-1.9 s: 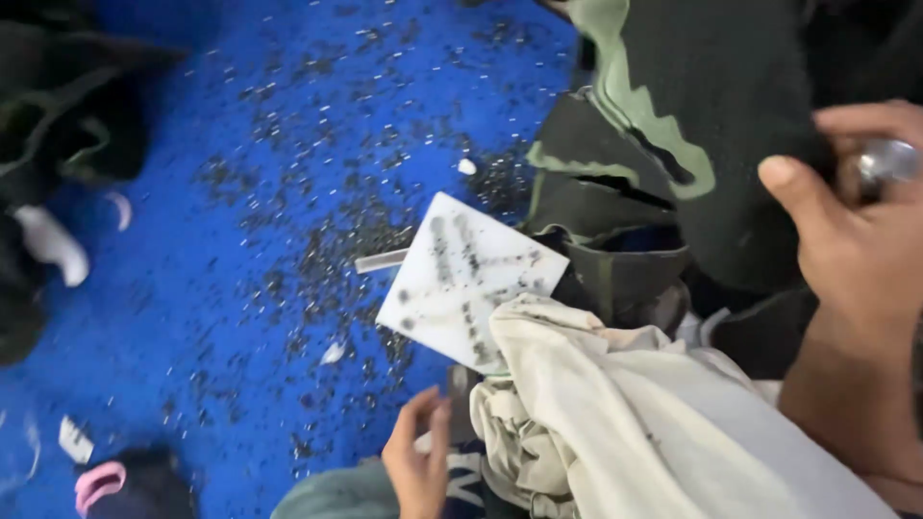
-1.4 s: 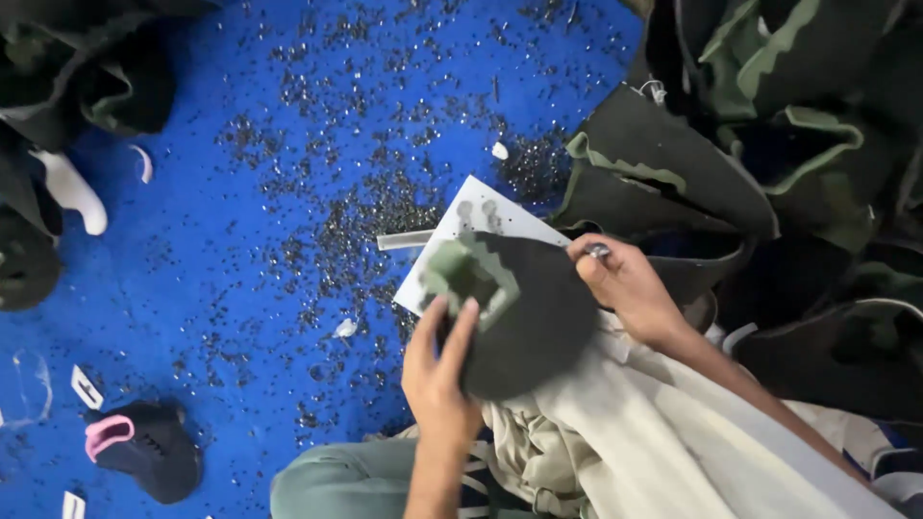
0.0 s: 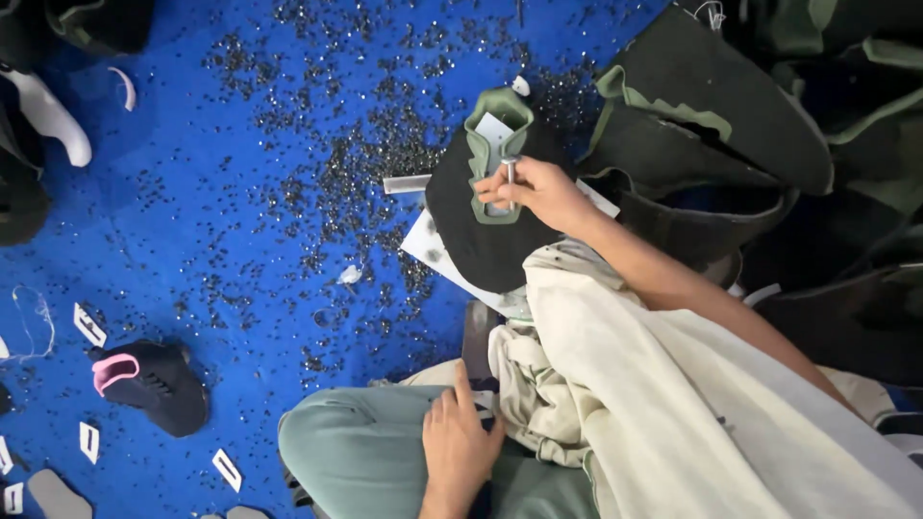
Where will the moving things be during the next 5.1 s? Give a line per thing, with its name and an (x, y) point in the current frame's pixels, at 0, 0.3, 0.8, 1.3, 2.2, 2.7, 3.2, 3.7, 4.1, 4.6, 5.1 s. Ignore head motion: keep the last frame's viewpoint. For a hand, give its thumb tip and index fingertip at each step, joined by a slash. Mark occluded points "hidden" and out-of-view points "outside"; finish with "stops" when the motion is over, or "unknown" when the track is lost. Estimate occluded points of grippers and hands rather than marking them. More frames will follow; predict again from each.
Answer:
thin metal hole punch: (511, 182) (500, 188) (506, 183) (512, 178) (517, 127) (521, 111) (535, 105) (470, 184) (471, 166) (476, 149) (482, 132)
flat metal bar with cloth-wrapped handle: (479, 378) (445, 387) (484, 285) (418, 463) (419, 303) (410, 285) (459, 274) (369, 515) (388, 352) (392, 322) (415, 291)
left hand: (499, 414)/(457, 357) (474, 435)/(431, 378) (503, 338)/(472, 321) (474, 401)/(432, 402) (484, 343)/(439, 328) (470, 325)/(438, 317) (488, 317)/(460, 302) (429, 466)/(370, 466) (459, 369)/(411, 367) (451, 356)/(415, 355) (462, 335)/(429, 331)
right hand: (500, 187)/(496, 190) (500, 199)/(488, 198) (508, 217)/(490, 201) (504, 184)/(491, 176) (512, 120)/(502, 129) (520, 99)/(508, 109) (534, 99)/(525, 108) (463, 195)/(461, 197) (463, 170)/(457, 173) (468, 146)/(459, 149) (477, 124)/(468, 136)

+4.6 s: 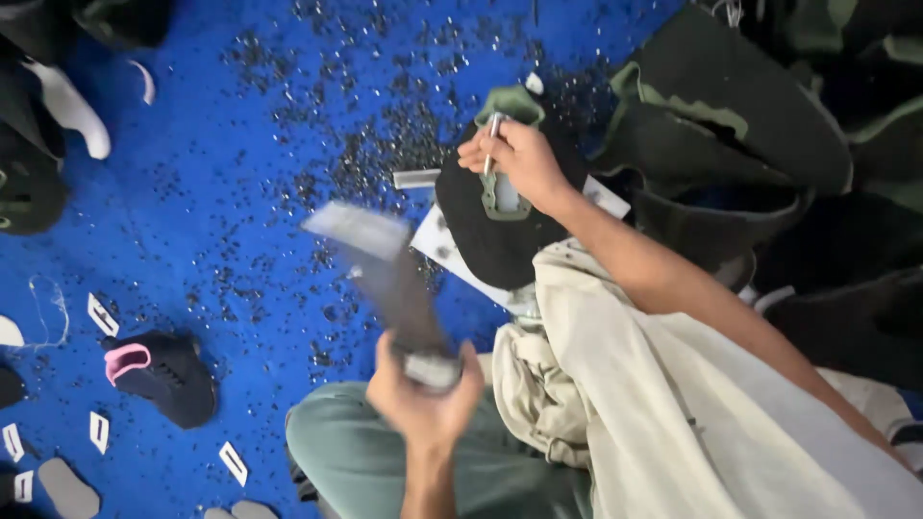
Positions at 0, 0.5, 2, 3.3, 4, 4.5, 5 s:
thin metal hole punch: (492, 143) (499, 125) (578, 169) hidden (558, 199) (531, 161) (507, 125)
flat metal bar with cloth-wrapped handle: (408, 310) (431, 281) (474, 399) stops
black shoe upper with green trim: hidden hidden hidden (504, 226) (505, 174) stops
left hand: (466, 345)/(431, 343) (476, 325)/(444, 320) (447, 242)/(409, 217) (468, 268)/(464, 246) (469, 227)/(495, 203) (526, 274)/(513, 237) (522, 283)/(517, 236)
right hand: (484, 139)/(475, 142) (494, 117)/(484, 129) (564, 183)/(548, 177) (556, 218)/(578, 183) (569, 190)/(525, 165) (542, 216)/(539, 210) (509, 127)/(493, 108)

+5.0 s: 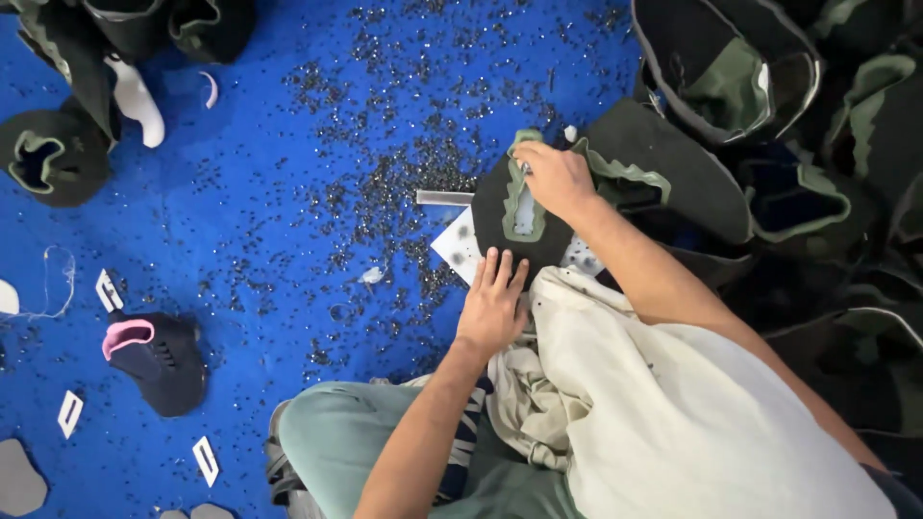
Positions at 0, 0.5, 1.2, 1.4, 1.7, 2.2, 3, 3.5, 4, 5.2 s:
thin metal hole punch: (524, 169) (570, 190) (533, 222) (539, 230) (547, 211) (540, 210) (539, 199) (538, 191) (546, 156) (518, 190)
flat metal bar with cloth-wrapped handle: (466, 432) (466, 432) (458, 338) (441, 407) (495, 295) (456, 399) (523, 254) (496, 290) (435, 379) (450, 291)
left hand: (523, 304)/(523, 261) (504, 332)/(491, 296) (487, 411)/(439, 342) (511, 371)/(471, 339) (512, 349)/(487, 332) (511, 348)/(486, 345) (530, 309)/(505, 285) (523, 297)/(498, 289) (522, 330)/(491, 318) (496, 344)/(462, 334)
right hand: (525, 170)/(514, 153) (561, 191)/(552, 184) (532, 224)/(517, 219) (533, 231)/(520, 221) (543, 217)/(532, 221) (534, 217)/(527, 218) (539, 200)/(530, 194) (536, 186)/(528, 182) (539, 161)/(533, 162) (511, 188)/(507, 194)

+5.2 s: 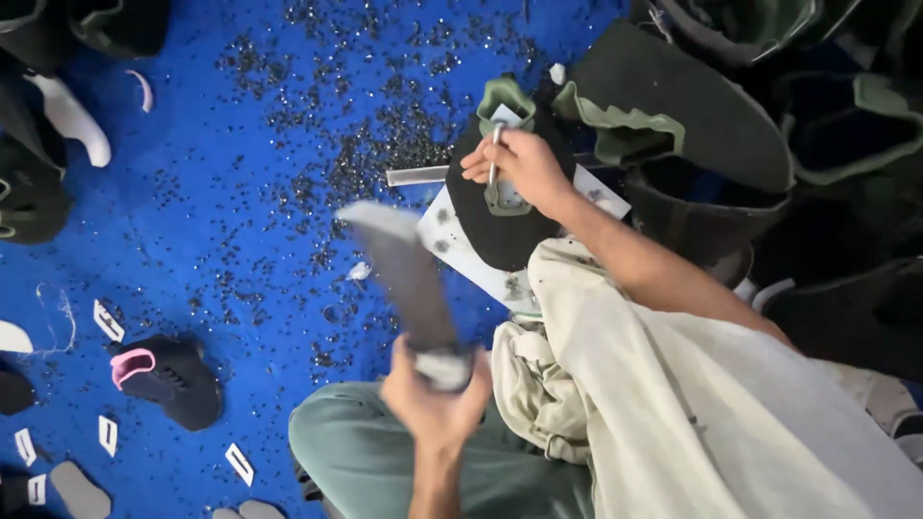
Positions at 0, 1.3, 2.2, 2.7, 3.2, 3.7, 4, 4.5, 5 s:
thin metal hole punch: (495, 151) (494, 120) (512, 112) (545, 169) (577, 225) (559, 134) (546, 65) (530, 126) (517, 172)
flat metal bar with cloth-wrapped handle: (418, 303) (395, 441) (450, 268) (474, 392) (474, 392) (474, 392) (474, 392) (474, 392) (478, 368)
black shoe upper with green trim: (678, 112) (678, 112) (678, 112) (690, 91) (542, 181) (503, 240) (484, 66) (505, 181) (510, 184)
left hand: (480, 351)/(441, 344) (472, 367)/(416, 353) (481, 316)/(452, 294) (461, 240)/(415, 210) outside (467, 221)/(458, 202) (443, 121)/(450, 80) (522, 306)/(517, 252) (488, 415)/(450, 351)
right hand: (486, 151)/(482, 159) (487, 134)/(479, 136) (489, 127)/(477, 122) (629, 99)/(617, 121) (557, 247)/(550, 233) (540, 270)/(531, 240) (538, 82)/(502, 15) (565, 240)/(540, 205) (511, 181)/(506, 183)

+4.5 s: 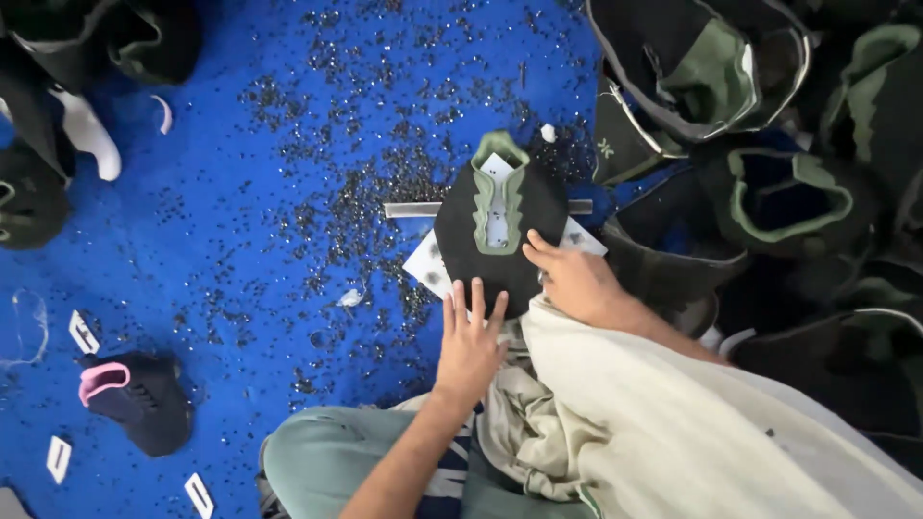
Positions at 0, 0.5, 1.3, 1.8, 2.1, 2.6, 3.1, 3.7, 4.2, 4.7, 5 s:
thin metal hole punch: (523, 177) (509, 218) (521, 218) (508, 237) (520, 189) (521, 169) (525, 152) (556, 142) (481, 222) (482, 203) (492, 195)
flat metal bar with cloth-wrapped handle: (454, 454) (464, 399) (481, 296) (491, 292) (365, 359) (436, 300) (453, 281) (442, 307) (404, 484) (406, 462) (444, 299)
left hand: (507, 342)/(506, 290) (468, 451)/(435, 384) (496, 352)/(469, 335) (495, 342)/(470, 333) (479, 366)/(440, 356) (485, 350)/(448, 342) (485, 337)/(454, 330) (474, 349)/(445, 344) (484, 397)/(435, 384) (460, 412)/(411, 410) (475, 351)/(447, 339)
right hand: (550, 283)/(528, 249) (503, 225)/(498, 226) (516, 223)/(506, 230) (510, 228)/(495, 226) (514, 186)/(506, 190) (515, 160)/(507, 168) (525, 138)/(514, 151) (556, 132)/(539, 140) (477, 232)/(463, 224) (474, 210)/(468, 213) (487, 185)/(477, 193)

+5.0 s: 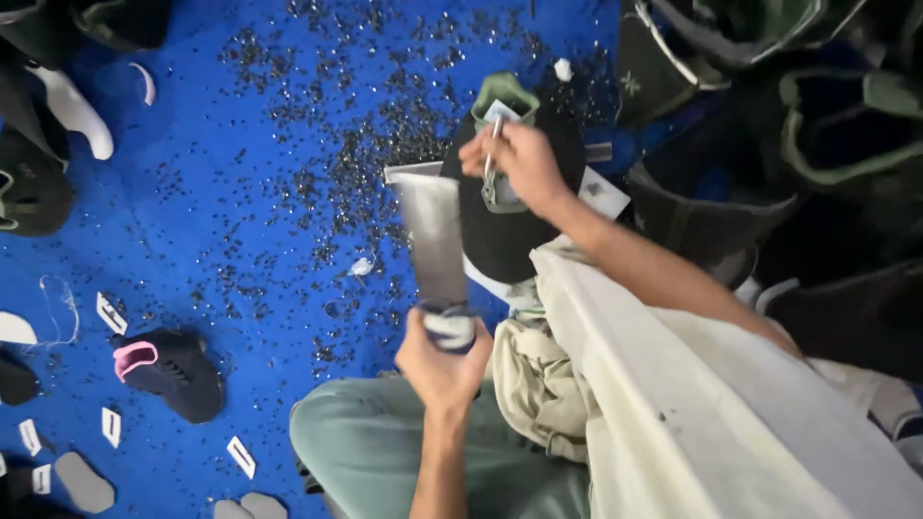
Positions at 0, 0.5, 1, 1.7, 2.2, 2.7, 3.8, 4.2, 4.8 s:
thin metal hole punch: (493, 148) (494, 141) (479, 139) (553, 80) (794, 3) (525, 249) (547, 209) (510, 155) (506, 181)
flat metal bar with cloth-wrapped handle: (440, 274) (462, 256) (455, 241) (432, 318) (461, 385) (461, 385) (461, 385) (464, 358) (301, 393)
black shoe upper with green trim: (509, 185) (509, 185) (509, 185) (509, 185) (495, 159) hidden hidden hidden hidden
black shoe upper with green trim: (733, 19) (733, 19) (733, 19) (733, 19) outside (467, 131) (496, 177) stops
left hand: (481, 321)/(451, 311) (486, 298)/(460, 293) (481, 290)/(458, 276) (466, 369)/(432, 346) (465, 173)/(418, 156) (449, 174)/(438, 166) (505, 284)/(507, 242) (495, 401)/(459, 343) (441, 444)/(363, 385)
right hand: (487, 137)/(477, 147) (480, 139)/(472, 143) (475, 149)/(463, 140) (555, 71)/(539, 77) (765, 18)/outside (523, 249)/(497, 222) (563, 210)/(531, 188) (503, 172)/(501, 173) (507, 186)/(485, 178)

